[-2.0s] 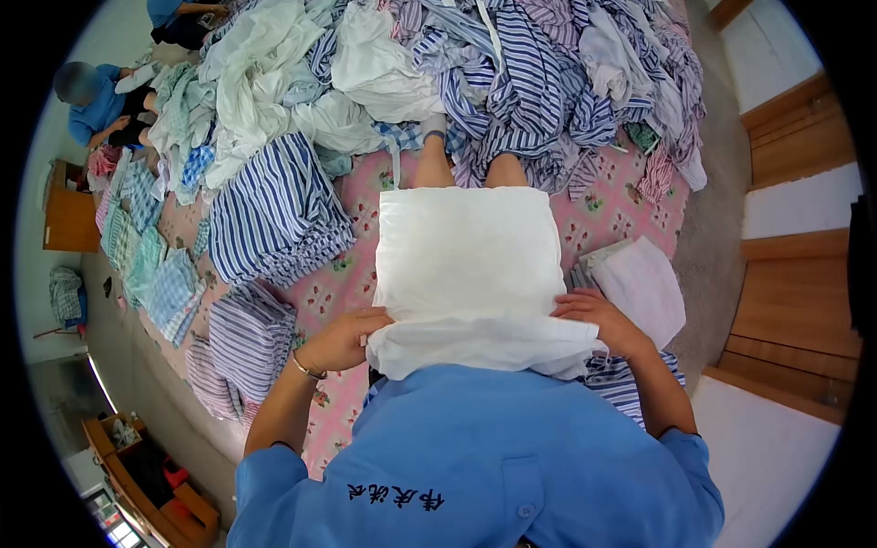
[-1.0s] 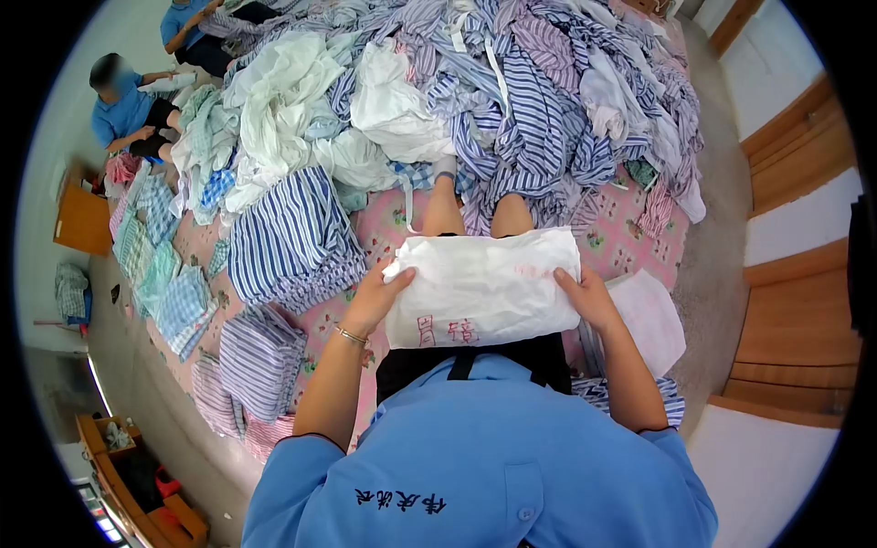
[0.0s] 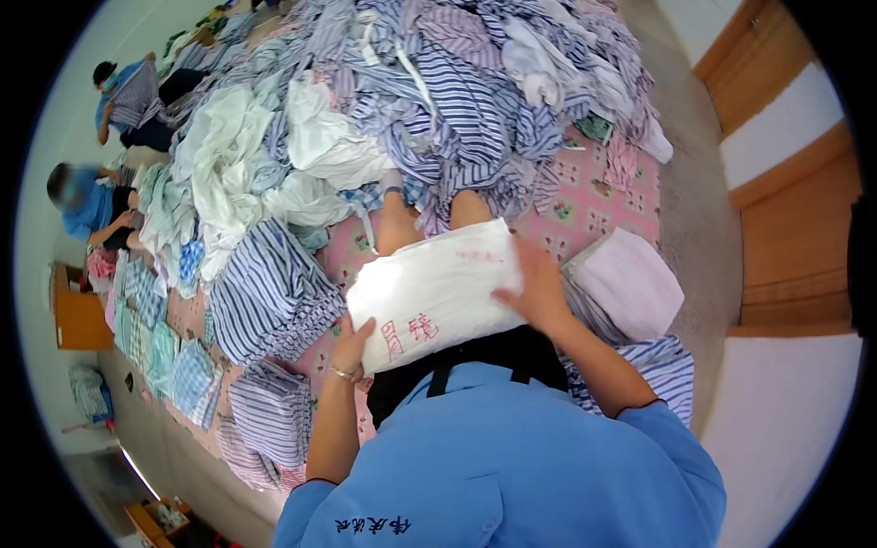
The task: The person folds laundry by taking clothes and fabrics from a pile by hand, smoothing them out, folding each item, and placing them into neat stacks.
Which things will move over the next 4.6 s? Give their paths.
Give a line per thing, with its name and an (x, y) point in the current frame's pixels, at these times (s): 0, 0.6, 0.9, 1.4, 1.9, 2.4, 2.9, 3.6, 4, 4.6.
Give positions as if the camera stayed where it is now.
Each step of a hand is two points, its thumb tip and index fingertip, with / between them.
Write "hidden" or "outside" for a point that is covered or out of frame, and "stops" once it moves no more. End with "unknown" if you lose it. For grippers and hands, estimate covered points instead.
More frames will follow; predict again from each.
white cloth with red lettering: (436, 295) (634, 176) (640, 278) (633, 281) stops
blue and white striped shirt: (463, 110) (463, 110) (463, 110) (463, 110) (463, 110) (444, 100) (452, 241) (427, 274) (470, 253) (483, 281)
left hand: (372, 319)/(364, 306) (489, 216)/(469, 168) (467, 268)/(464, 243) (446, 288)/(444, 266) (381, 273)/(378, 261) (366, 251)/(372, 248) (441, 203)/(449, 192) (373, 284)/(402, 263) (486, 315)/(500, 287) (433, 319)/(427, 298)
right hand: (496, 296)/(516, 241) (664, 198)/(650, 187) (637, 295)/(632, 292) (623, 308)/(615, 310) (531, 181)/(536, 179) (452, 145)/(449, 149) (468, 327)/(463, 322) (443, 242)/(429, 230) (460, 276)/(454, 262) (470, 276)/(467, 258)

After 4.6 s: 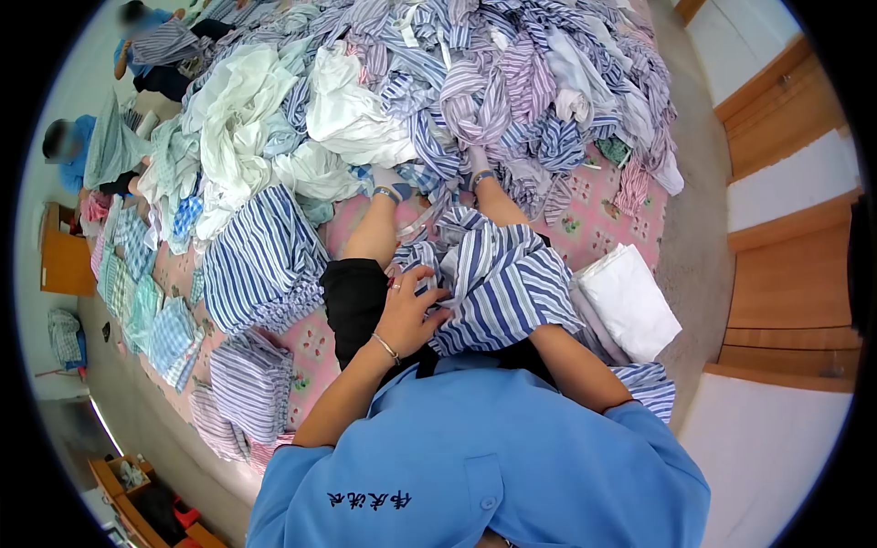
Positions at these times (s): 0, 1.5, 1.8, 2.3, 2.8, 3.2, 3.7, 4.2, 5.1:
blue and white striped shirt: (496, 285) (373, 224) (391, 275) (391, 259) (397, 120) (455, 150) (482, 171) (377, 139) (567, 58)
left hand: (445, 316)/(442, 295) (262, 239)/(256, 221) (292, 294)/(291, 290) (290, 262)/(286, 254) outside unknown
right hand: (485, 278)/(483, 260) (599, 216)/(594, 192) (541, 260)/(540, 240) (561, 197)/(562, 193) (651, 141)/(631, 128) (478, 313)/(494, 272) (420, 223)/(440, 212) (596, 115)/(597, 108) (825, 144)/(827, 133)

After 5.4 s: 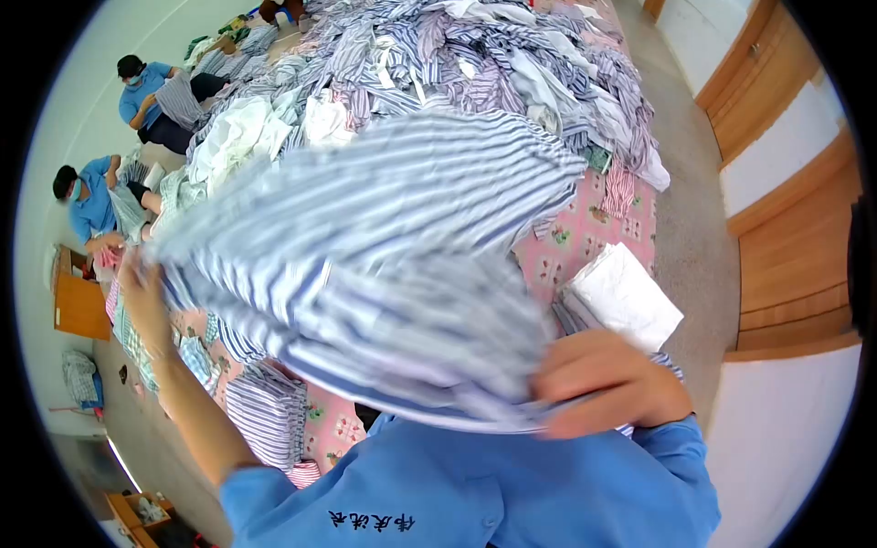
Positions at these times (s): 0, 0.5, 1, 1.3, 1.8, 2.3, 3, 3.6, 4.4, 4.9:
blue and white striped shirt: (384, 253) (424, 285) (350, 288) (425, 310) (432, 300) (416, 302) (424, 300) (439, 251) (440, 294) (434, 290)
left hand: (153, 267)/(139, 255) (373, 371)/(374, 357) (178, 329)/(180, 318) (274, 427)/(270, 416) (263, 409)/(256, 396) (264, 404)/(256, 393) (261, 401)/(253, 389) (251, 393)/(246, 382) (254, 393)/(247, 379) (250, 388)/(243, 375)
right hand: (570, 417)/(555, 414) (444, 370)/(433, 328) (533, 233)/(521, 211) (547, 355)/(548, 333) (571, 262)/(570, 263) (514, 253)/(529, 231) (529, 247)/(535, 247) (549, 188)/(544, 201) (553, 297)/(552, 282) (554, 272)/(550, 265)

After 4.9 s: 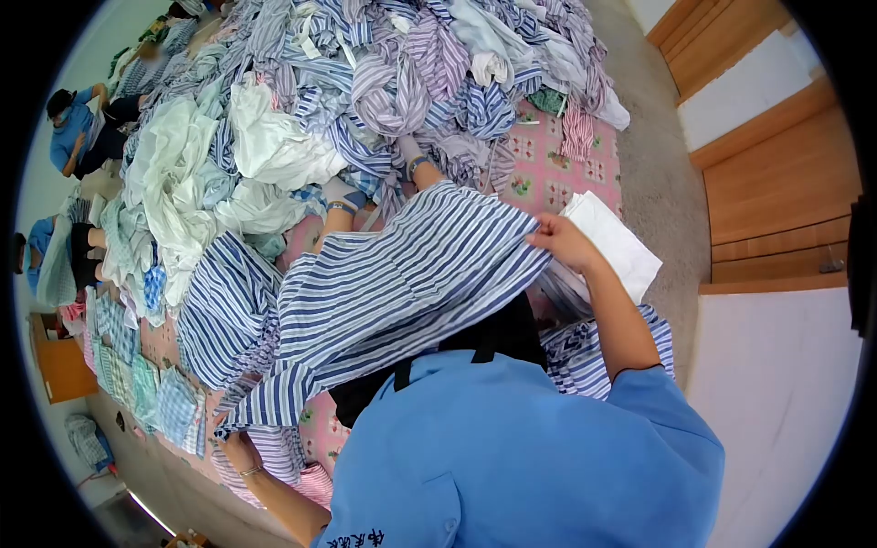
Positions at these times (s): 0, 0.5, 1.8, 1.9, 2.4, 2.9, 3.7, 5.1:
blue and white striped shirt: (397, 284) (363, 275) (377, 301) (377, 301) (392, 281) (401, 311) (411, 295) (370, 310)
left hand: (235, 425)/(225, 413) (188, 403)/(181, 392) (301, 456)/(296, 446) (306, 460)/(304, 446) (276, 334)/(284, 333) (296, 387)/(284, 379) (317, 309)/(305, 298) (261, 297)/(254, 293)
right hand: (528, 242)/(522, 233) (535, 130)/(536, 153) (559, 252)/(571, 253) (559, 256)/(570, 255) (571, 252)/(582, 252) (577, 293)/(582, 288) (489, 199)/(481, 191) (461, 224)/(460, 205)

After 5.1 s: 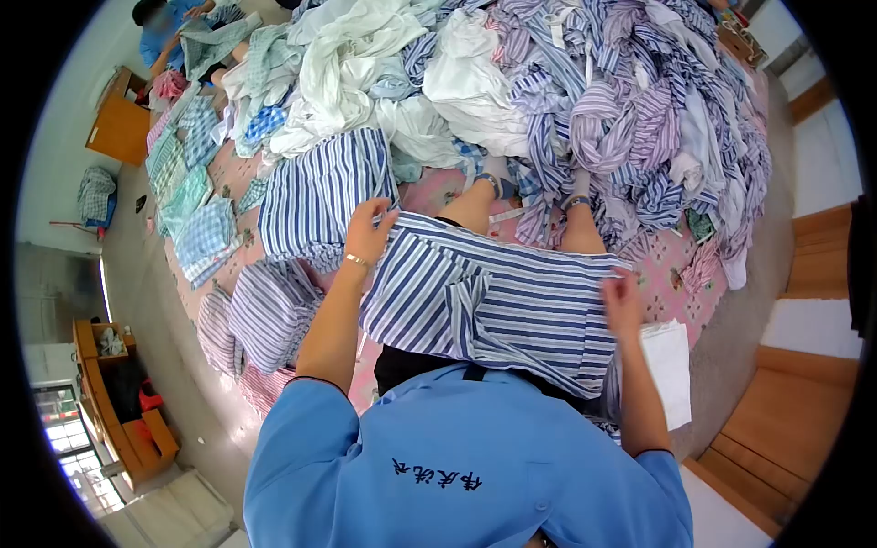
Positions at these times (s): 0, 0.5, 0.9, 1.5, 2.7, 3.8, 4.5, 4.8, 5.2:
blue and white striped shirt: (486, 301) (492, 297) (457, 292) (528, 312) (587, 321) (559, 273) (331, 197) (333, 180) (333, 180)
left hand: (393, 216)/(386, 207) (370, 287)/(386, 284) (296, 277)/(311, 263) (486, 351)/(497, 316) (579, 317)/(579, 312) (545, 245)/(550, 240) (310, 236)/(301, 247) (346, 191)/(316, 178) unknown
right hand: (602, 287)/(611, 272) (478, 306)/(493, 267) (446, 323)/(437, 294) (477, 386)/(474, 367) (571, 400)/(564, 381) (621, 384)/(613, 384) (590, 358)/(588, 359) (590, 338)/(587, 340) (616, 261)/(615, 272)

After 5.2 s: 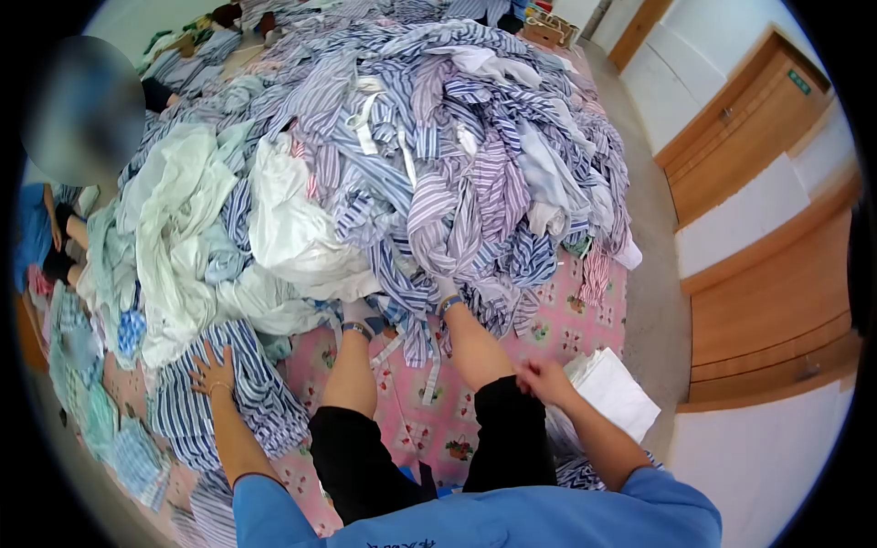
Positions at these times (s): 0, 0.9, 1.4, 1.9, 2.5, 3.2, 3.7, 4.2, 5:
purple and white striped garment: (473, 205) (496, 251) (480, 445) (460, 456) (464, 398) (591, 457) (555, 487) (565, 477) (469, 396)
right hand: (516, 369)/(520, 377) (501, 361)/(498, 360) outside outside (437, 448)/(424, 441) (551, 467)/(534, 451) (526, 465)/(511, 448) (532, 452)/(520, 434) (684, 298)/(680, 285)

